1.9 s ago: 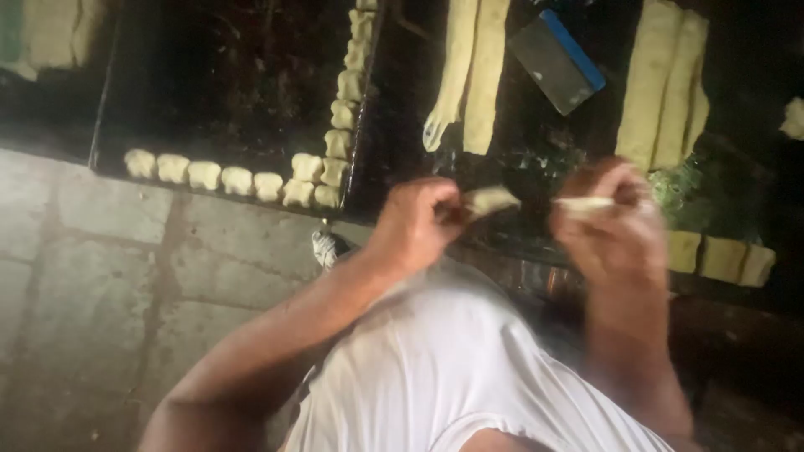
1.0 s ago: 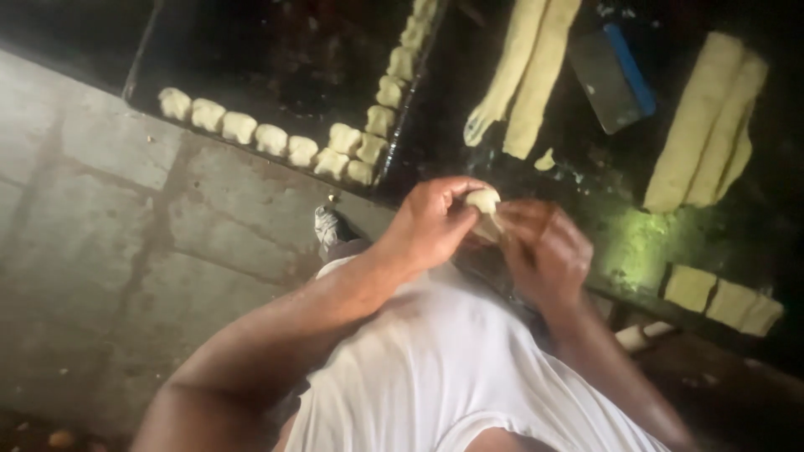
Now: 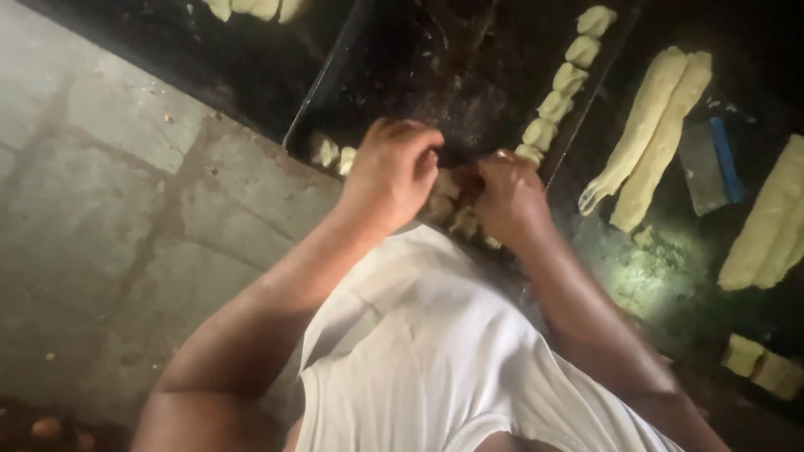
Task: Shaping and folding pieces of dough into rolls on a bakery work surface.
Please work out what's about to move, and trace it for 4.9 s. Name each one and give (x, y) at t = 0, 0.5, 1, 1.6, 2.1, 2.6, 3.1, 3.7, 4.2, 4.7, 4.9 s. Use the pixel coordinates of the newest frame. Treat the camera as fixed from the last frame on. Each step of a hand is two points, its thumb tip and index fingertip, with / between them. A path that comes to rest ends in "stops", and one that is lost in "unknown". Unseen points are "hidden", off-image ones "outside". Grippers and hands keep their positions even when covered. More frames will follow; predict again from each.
dough piece (1): (448, 183) (489, 180) (475, 150) stops
dough piece (2): (742, 355) (742, 355) (744, 343) (645, 282) (615, 254) (622, 258) (584, 208) (584, 210) (527, 208) (426, 172) (432, 182)
left hand: (431, 154)/(437, 134) (468, 180)/(472, 177) (457, 138)/(459, 112) (600, 283)/(593, 272) (588, 248)/(590, 226) (573, 255)/(551, 253) (538, 210)/(523, 205) (552, 210)/(570, 191) (510, 221)/(508, 165) (385, 137)/(384, 113) (428, 186)/(434, 165)
right hand: (483, 183)/(470, 171) (646, 228)/(634, 221) (751, 356)/(745, 342) (615, 297)/(615, 256) (578, 277)/(585, 277) (609, 267)/(619, 255) (671, 218)/(642, 201) (571, 236)/(593, 225) (534, 214)/(532, 182) (449, 170)/(446, 157) (505, 159)/(491, 144)

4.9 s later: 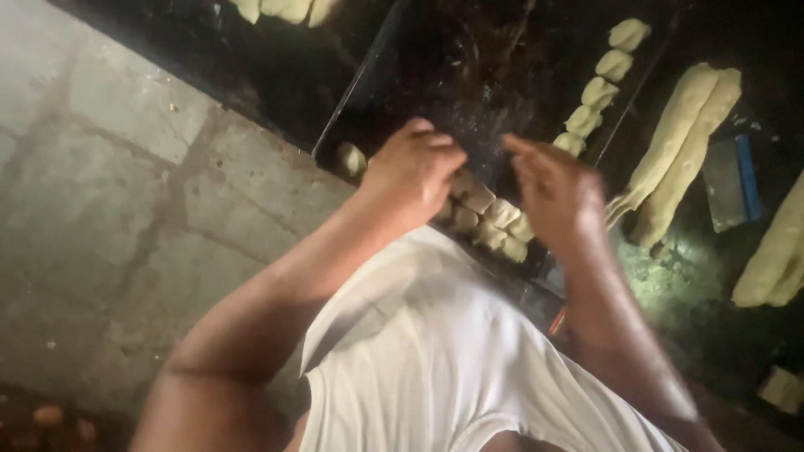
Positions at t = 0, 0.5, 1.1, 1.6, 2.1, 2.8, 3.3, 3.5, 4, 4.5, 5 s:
dough piece (2): (457, 182) (492, 172) hidden hidden (479, 139) stops
dough piece (3): (781, 389) hidden hidden outside (719, 330) (640, 259) (623, 251) (575, 203) (595, 221) (542, 201) (487, 157)
left hand: (447, 184)/(454, 164) (470, 173)/(476, 166) (466, 172)/(476, 156) (532, 155)/(570, 91) (678, 321)/(695, 259) (624, 250)/(621, 239) (590, 245)/(574, 238) (559, 219)/(539, 213) (582, 241)/(589, 191) (542, 212)/(545, 191) (439, 152)/(433, 87)
right hand: (523, 162)/(510, 146) (649, 235)/(642, 220) (716, 304)/(716, 292) outside (698, 330)/(718, 301) (625, 257)/(630, 251) (636, 257)/(652, 259) (693, 277)/(696, 273) (602, 214)/(609, 200) (544, 227)/(560, 220) (495, 161)/(506, 148)

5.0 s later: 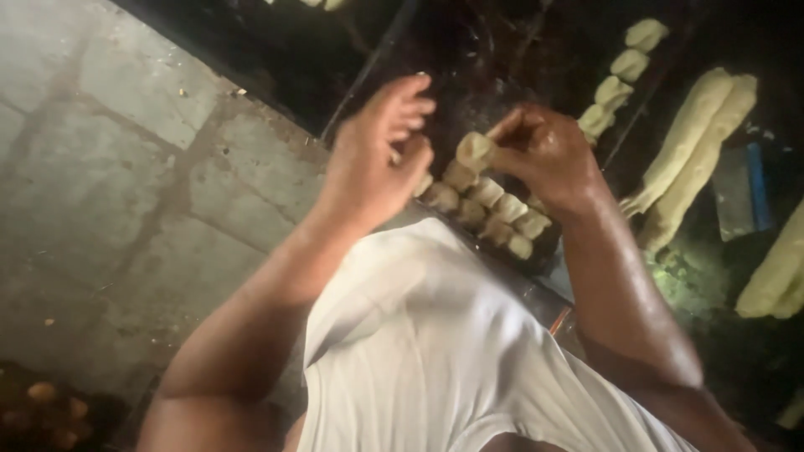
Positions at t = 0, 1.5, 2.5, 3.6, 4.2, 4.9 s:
dough piece (3): (475, 151) (419, 125) stops
dough piece (4): (793, 409) (785, 383) (674, 268) (628, 219) (570, 181) (453, 173)
left hand: (426, 144)/(420, 79) (472, 146)/(497, 131) (640, 249)/(644, 245) (613, 236)/(616, 211) (552, 190)/(547, 185) (443, 170)/(417, 112)
right hand: (483, 155)/(495, 141) (794, 396)/(792, 373) (614, 275)/(646, 267) (645, 250)/(642, 227) (551, 229)/(579, 197) (458, 172)/(463, 161)

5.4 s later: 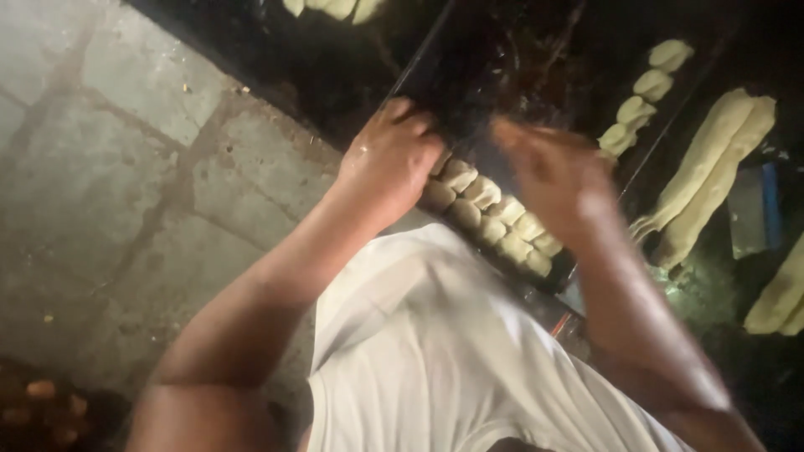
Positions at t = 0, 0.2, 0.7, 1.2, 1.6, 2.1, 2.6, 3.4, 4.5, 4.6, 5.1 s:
dough piece (4): (436, 161) (421, 162) (474, 171) stops
long dough strip: (714, 183) (714, 183) (688, 193) (752, 398) (727, 385) (731, 372) (761, 388) (785, 390) outside outside outside
left hand: (421, 156)/(431, 150) (413, 176)/(426, 154) (608, 219)/(635, 186) (664, 331)/(711, 304) (698, 344)/(691, 337) (713, 352)/(711, 331) (725, 352)/(709, 334) (707, 336)/(698, 326) (678, 311)/(681, 291) (674, 303)/(675, 291) (668, 276)/(677, 264)
right hand: (513, 146)/(502, 132) (702, 106)/(696, 95) (736, 154)/(762, 136) outside outside (746, 400)/(769, 385) (736, 388)/(757, 377) (684, 376)/(749, 356) (665, 340)/(691, 317) (663, 334)/(681, 311) (634, 309)/(674, 282)

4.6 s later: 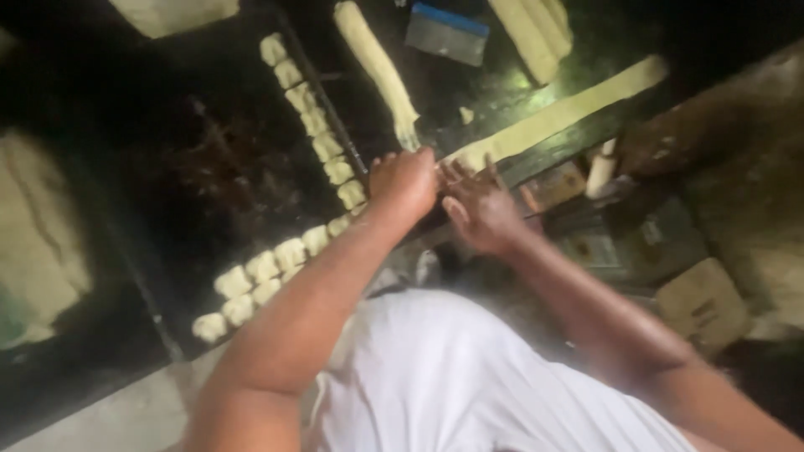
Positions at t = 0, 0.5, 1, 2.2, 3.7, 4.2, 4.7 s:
long dough strip: (554, 118) (534, 128) (528, 139) (492, 168) stops
blue-handled dough scraper: (447, 34) (447, 34) (447, 34) (315, 114) (506, 131) (590, 113) (654, 75)
left hand: (431, 176)/(426, 166) (376, 195)/(371, 180) (325, 222)/(304, 202) (260, 288)/(243, 273) (300, 261)/(292, 243) (328, 247)/(321, 228) (311, 276)/(306, 256)
right hand: (451, 203)/(445, 172) (402, 228)/(399, 179) (373, 220)/(358, 207) (378, 90)/(355, 87) (532, 135)/(534, 112) (597, 106)/(603, 85) (660, 71)/(667, 59)

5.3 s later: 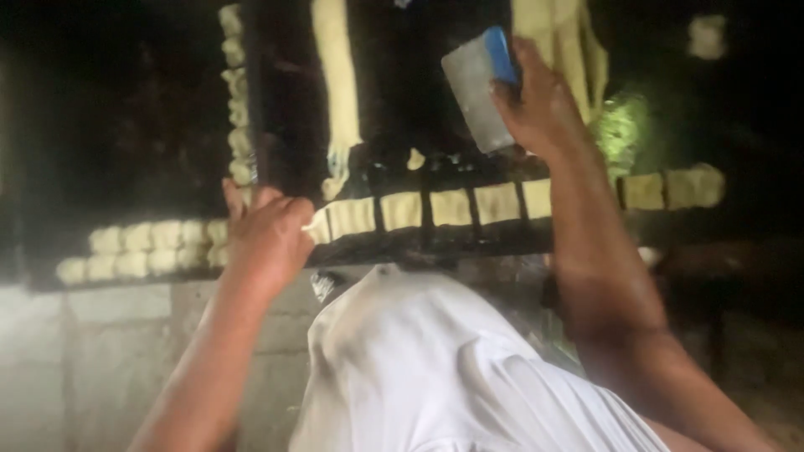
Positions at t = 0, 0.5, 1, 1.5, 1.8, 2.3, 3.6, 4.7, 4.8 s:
blue-handled dough scraper: (482, 88) (441, 55) stops
dough piece (5): (317, 226) (360, 209) (215, 232) (280, 211) (301, 217) (332, 220) (266, 243) (133, 305) hidden
left hand: (298, 236)/(301, 223) (347, 236)/(337, 211) (268, 224)/(270, 209) (311, 214)/(321, 203) (348, 225)/(347, 206) (356, 208)/(358, 193) (312, 237)/(321, 220) (85, 330)/(51, 320) (105, 314)/(84, 307)
right hand: (496, 95)/(509, 67) (392, 226)/(388, 208) (434, 178)/(430, 169) (358, 207)/(353, 197) (356, 199)/(351, 185) (392, 223)/(392, 215) (326, 231)/(320, 221) (175, 260)/(174, 251) (180, 246)/(178, 242)

